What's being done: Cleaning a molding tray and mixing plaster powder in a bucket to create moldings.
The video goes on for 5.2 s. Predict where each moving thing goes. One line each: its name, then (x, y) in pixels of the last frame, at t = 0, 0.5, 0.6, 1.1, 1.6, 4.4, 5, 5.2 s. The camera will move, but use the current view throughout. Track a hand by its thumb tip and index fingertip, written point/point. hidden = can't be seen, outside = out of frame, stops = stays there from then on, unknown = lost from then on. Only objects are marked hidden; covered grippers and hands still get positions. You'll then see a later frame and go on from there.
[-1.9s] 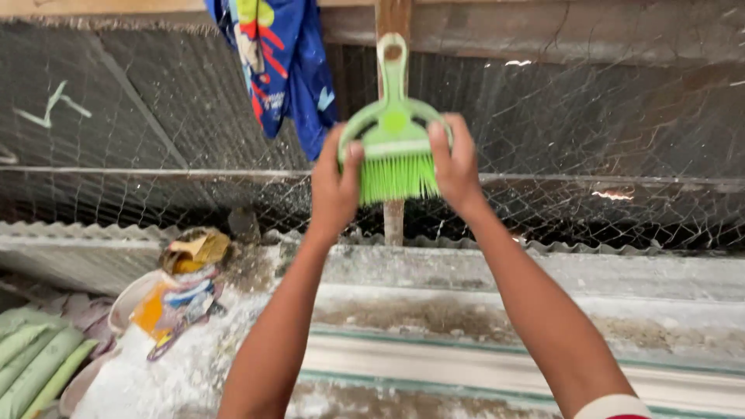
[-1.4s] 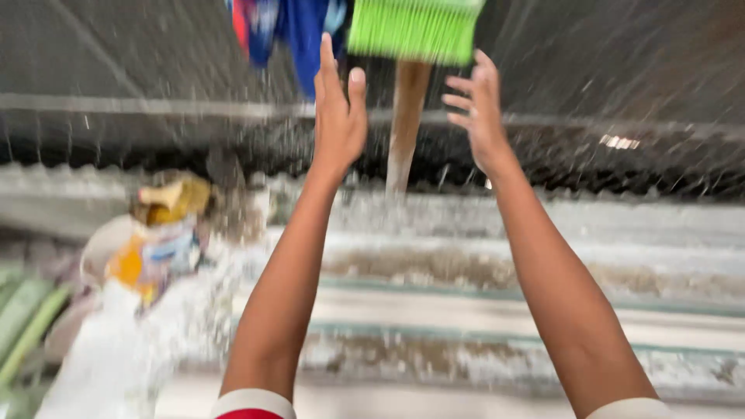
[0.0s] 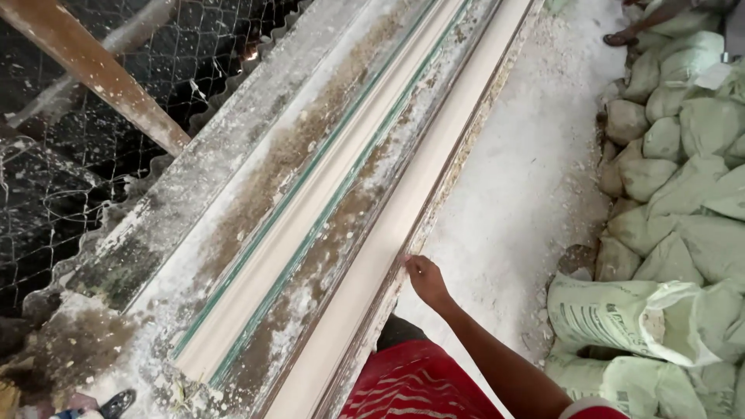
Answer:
long green-edged molding tray: (334, 172) (334, 172) (334, 172) (326, 178) (340, 182) (409, 102) (397, 139) (397, 138)
right hand: (405, 260)/(406, 268) (382, 265)/(381, 252) (369, 259)/(368, 246) (349, 230)/(349, 224) (353, 196)/(350, 204) (402, 67)/(413, 64) (409, 81)/(431, 71) (408, 65)/(412, 68)

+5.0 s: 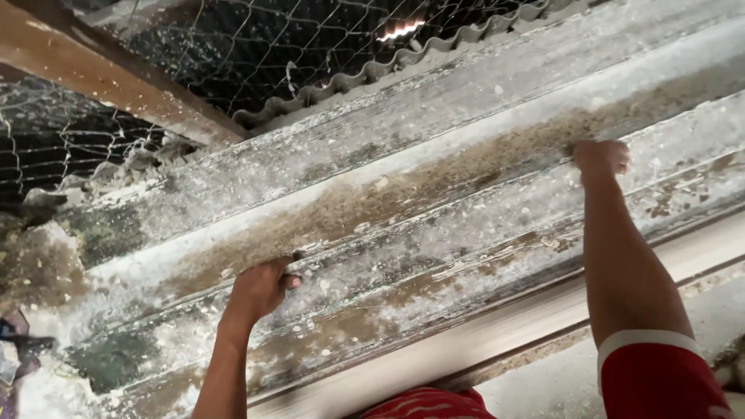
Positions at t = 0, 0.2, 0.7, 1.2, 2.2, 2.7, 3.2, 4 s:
long green-edged molding tray: (512, 207) (510, 213) (516, 242) (436, 141) stops
long brown-edged molding tray: (547, 312) (547, 312) (547, 312) (503, 383) (420, 395) (435, 336) (382, 400) (573, 348)
left hand: (300, 276)/(296, 255) (302, 280)/(299, 258) (295, 317)/(280, 296) outside outside unknown
right hand: (584, 147)/(628, 152) (593, 139)/(599, 141) (547, 283)/(550, 267) (473, 400)/(474, 379) (422, 381)/(427, 383) (427, 368)/(426, 368) (410, 369)/(420, 378) (573, 353)/(551, 321)

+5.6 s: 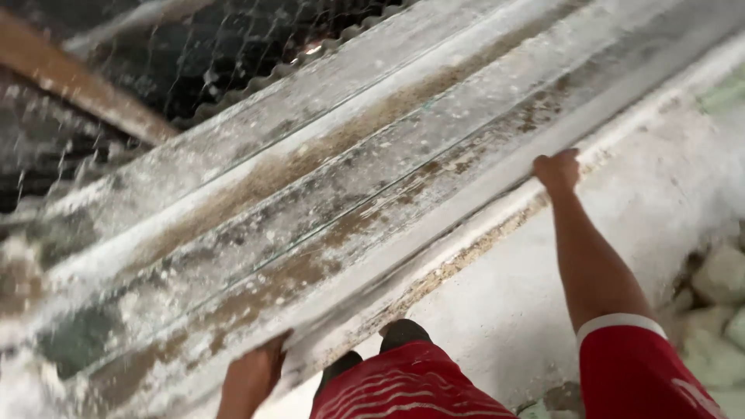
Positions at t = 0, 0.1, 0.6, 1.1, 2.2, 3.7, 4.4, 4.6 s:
long brown-edged molding tray: (489, 192) (460, 220) (373, 316) (381, 297) (264, 375) stops
left hand: (284, 356)/(288, 332) (269, 354)/(268, 339) (277, 382)/(268, 362) (297, 370)/(286, 347) outside (69, 418)/outside outside outside
right hand: (541, 160)/(572, 153) (517, 155)/(555, 140) unknown

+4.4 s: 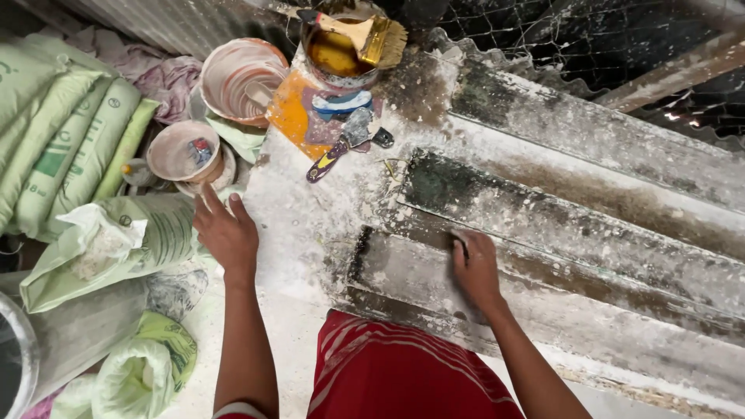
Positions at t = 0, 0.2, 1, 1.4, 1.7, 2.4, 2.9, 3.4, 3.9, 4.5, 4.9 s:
putty knife with purple and yellow handle: (340, 148) (340, 148) (340, 148) (340, 148) (340, 148) (337, 164) (251, 235) (266, 238) (283, 240) (229, 288) (234, 290)
left hand: (236, 199)/(209, 187) (286, 222)/(289, 221) (377, 246)/(367, 220) (367, 241)/(361, 246) (365, 236)/(360, 246) (338, 178)/(331, 162) (271, 252)/(253, 236) (316, 251)/(301, 224) (294, 244)/(298, 239) (232, 305)/(224, 298) (225, 301)/(233, 289)
right hand: (458, 244)/(456, 231) (436, 250)/(439, 251) (495, 248)/(475, 233) (460, 261)/(469, 251) (460, 254)/(466, 253) (447, 259)/(444, 253) (400, 260)/(396, 254) (392, 256)/(388, 248) (425, 262)/(420, 257) (412, 264)/(406, 257) (459, 266)/(453, 257)

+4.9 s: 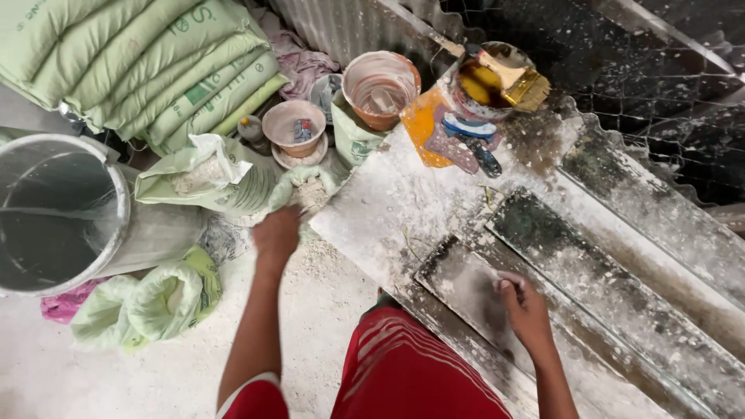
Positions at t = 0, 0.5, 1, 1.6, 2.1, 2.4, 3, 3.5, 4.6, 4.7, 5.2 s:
putty knife with purple and yellow handle: (305, 213) (341, 163) (382, 137) (411, 122) (424, 121) (440, 120) stops
orange plaster-coated bucket: (381, 88) (381, 88) (381, 88) (381, 88) (381, 88) (381, 88) (381, 88) (383, 76) (370, 124) (367, 111) (368, 105)
small white plastic scoop: (383, 101) (383, 101) (383, 101) (383, 101) (383, 101) (383, 101) (383, 101) (383, 101) (379, 165) (384, 156) (494, 149)
left hand: (291, 220)/(299, 214) (330, 169)/(332, 162) (365, 149)/(372, 135) (389, 128)/(394, 107) (404, 120)/(412, 98) (389, 158)/(388, 154) (346, 114)/(343, 117) (370, 110)/(361, 108) (323, 173)/(322, 157) (320, 153)/(318, 126) (327, 58)/(327, 54)
right hand: (504, 285)/(499, 277) (472, 272)/(466, 266) (434, 218)/(432, 216) (406, 181)/(403, 180) (430, 198)/(431, 198) (433, 234)/(445, 232) (373, 181)/(378, 175) (376, 197)/(377, 189) (381, 160)/(382, 158) (376, 149)/(381, 148) (468, 145)/(471, 150)

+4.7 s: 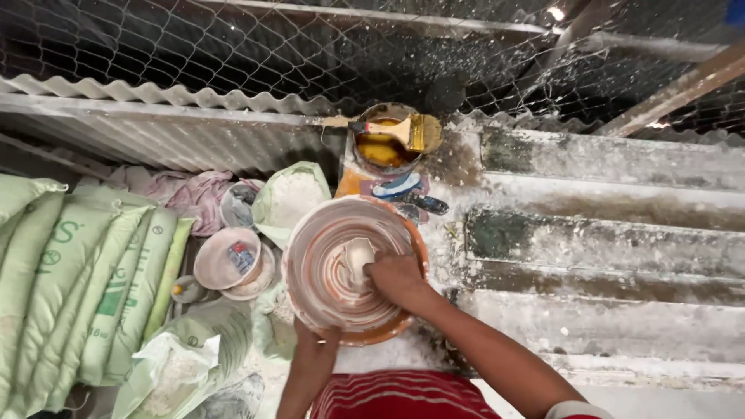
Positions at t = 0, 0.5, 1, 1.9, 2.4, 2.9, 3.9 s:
orange plaster-coated bucket: (355, 269) (356, 269) (356, 267) (367, 293) (365, 288) (374, 291) (372, 295)
small white plastic scoop: (360, 257) (449, 198) (429, 236) (432, 239) hidden hidden hidden
left hand: (335, 326)/(310, 301) (282, 250)/(271, 238) (303, 225)/(298, 216) (345, 287)/(313, 254) (278, 235)/(263, 223) (343, 253)/(325, 232) (312, 277)/(289, 254)
right hand: (374, 280)/(374, 273) (449, 229)/(451, 227) (434, 268)/(436, 252) (407, 258)/(407, 233) (415, 254)/(408, 225) (413, 245)/(405, 221) (416, 243)/(415, 216)

